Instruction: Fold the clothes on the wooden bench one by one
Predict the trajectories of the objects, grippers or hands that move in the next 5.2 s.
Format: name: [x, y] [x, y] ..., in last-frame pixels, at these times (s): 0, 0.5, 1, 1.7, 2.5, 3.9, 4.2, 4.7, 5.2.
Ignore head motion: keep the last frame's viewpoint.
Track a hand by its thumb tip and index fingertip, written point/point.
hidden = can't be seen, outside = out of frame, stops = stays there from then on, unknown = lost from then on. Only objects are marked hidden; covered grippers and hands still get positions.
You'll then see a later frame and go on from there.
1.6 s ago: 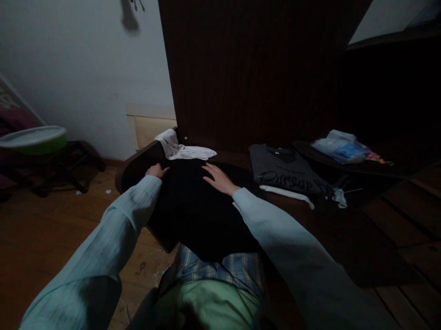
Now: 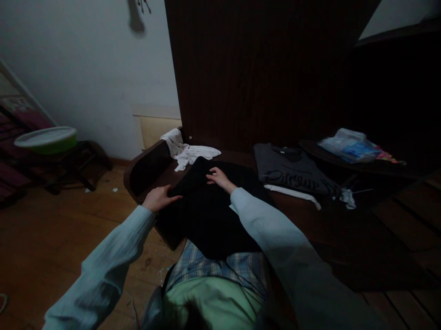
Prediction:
black T-shirt with pink print: [210, 209] [210, 208] [210, 208] [217, 211] [217, 211] [216, 200] [215, 202] [215, 202] [206, 200]
left hand: [181, 197]/[172, 194] [167, 193]/[164, 196] [164, 211]/[159, 207] [199, 216]/[196, 214] [210, 192]/[209, 184] [202, 173]/[204, 167] [193, 172]/[188, 170] [183, 188]/[181, 187] [184, 164]/[181, 163]
right hand: [204, 176]/[208, 173] [205, 176]/[210, 175] [210, 174]/[209, 170] [213, 170]/[213, 163] [213, 172]/[212, 162] [231, 182]/[234, 174] [231, 181]/[234, 174] [231, 181]/[235, 174] [229, 176]/[236, 171]

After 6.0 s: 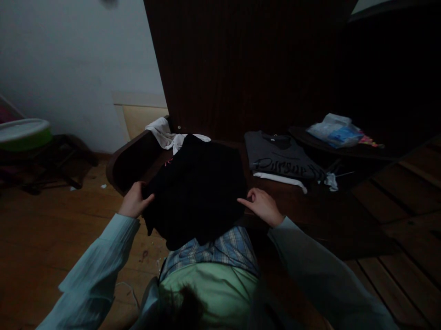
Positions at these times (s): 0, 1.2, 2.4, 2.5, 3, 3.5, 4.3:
black T-shirt with pink print: [200, 191] [214, 195] [206, 197] [205, 195] stops
left hand: [155, 193]/[150, 185] [198, 179]/[198, 169] [208, 163]/[213, 155] [207, 163]/[212, 156] [205, 161]/[208, 152] [207, 161]/[210, 154] [196, 175]/[192, 177]
right hand: [240, 198]/[248, 199] [251, 187]/[249, 182] [221, 199]/[219, 189] [228, 208]/[228, 197] [223, 232]/[211, 220] [210, 182]/[207, 172] [213, 186]/[211, 176]

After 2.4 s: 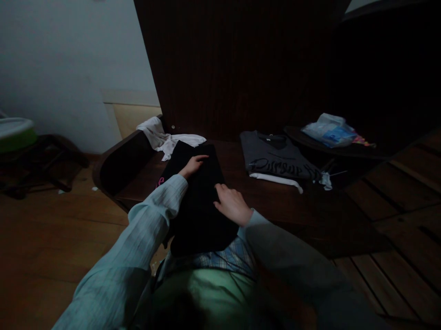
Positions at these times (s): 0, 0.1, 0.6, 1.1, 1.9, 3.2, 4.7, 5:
left hand: [203, 164]/[209, 156] [202, 164]/[207, 156] [200, 162]/[203, 153] [202, 162]/[205, 155] [190, 177]/[187, 179] [205, 158]/[205, 154] [199, 162]/[197, 163] [201, 165]/[206, 161]
right hand: [217, 203]/[215, 192] [224, 211]/[224, 200] [219, 238]/[206, 226] [205, 184]/[202, 173] [208, 188]/[206, 177] [212, 168]/[215, 172] [203, 159]/[204, 161] [210, 165]/[206, 165]

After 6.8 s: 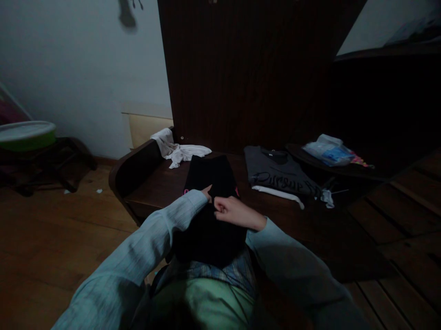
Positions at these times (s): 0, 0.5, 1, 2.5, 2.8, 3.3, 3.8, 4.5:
black T-shirt with pink print: [210, 210] [210, 210] [208, 210] [208, 208] [211, 208] [214, 204] [215, 200] [216, 198]
right hand: [217, 212]/[223, 212] [219, 188]/[216, 182] [226, 183]/[222, 177] [209, 184]/[211, 175] [212, 175]/[213, 168] [218, 187]/[219, 178] [218, 182]/[221, 174] [218, 189]/[223, 177]

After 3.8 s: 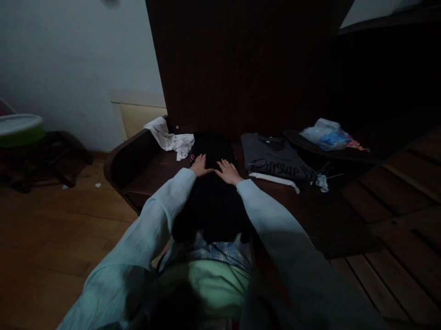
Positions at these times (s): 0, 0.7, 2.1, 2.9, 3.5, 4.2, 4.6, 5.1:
black T-shirt with pink print: [212, 189] [214, 187] [215, 177] [214, 180] [215, 179] [215, 183] stops
left hand: [212, 171]/[204, 155] [210, 166]/[207, 159] [200, 164]/[201, 155] [192, 182]/[191, 173] [189, 174]/[187, 177] [194, 162]/[194, 164] [201, 199]/[204, 187] [186, 213]/[190, 190]
right hand: [215, 171]/[217, 163] [215, 177]/[219, 165] [232, 188]/[224, 180] [224, 184]/[223, 182] [200, 211]/[198, 208] [205, 213]/[199, 200] [202, 184]/[211, 180] [209, 175]/[212, 175]

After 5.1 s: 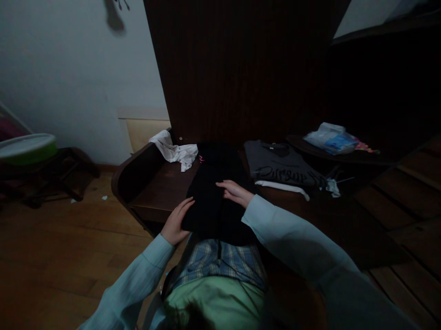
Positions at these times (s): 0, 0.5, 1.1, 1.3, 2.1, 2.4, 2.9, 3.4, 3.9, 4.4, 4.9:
left hand: [194, 226]/[196, 201] [206, 235]/[197, 194] [179, 218]/[182, 209] [177, 225]/[182, 218] [198, 223]/[192, 225] [183, 209]/[177, 219] [191, 228]/[188, 232] [207, 190]/[206, 193] [212, 194]/[214, 185] [233, 185]/[237, 191] [224, 175]/[223, 177]
right hand: [215, 186]/[218, 185] [205, 195]/[205, 192] [216, 182]/[217, 182] [218, 182]/[220, 172] [218, 187]/[222, 173] [216, 171]/[215, 167] [217, 169]/[215, 163] [235, 187]/[233, 180] [255, 196]/[259, 196] [248, 203]/[246, 191] [236, 241]/[221, 230]

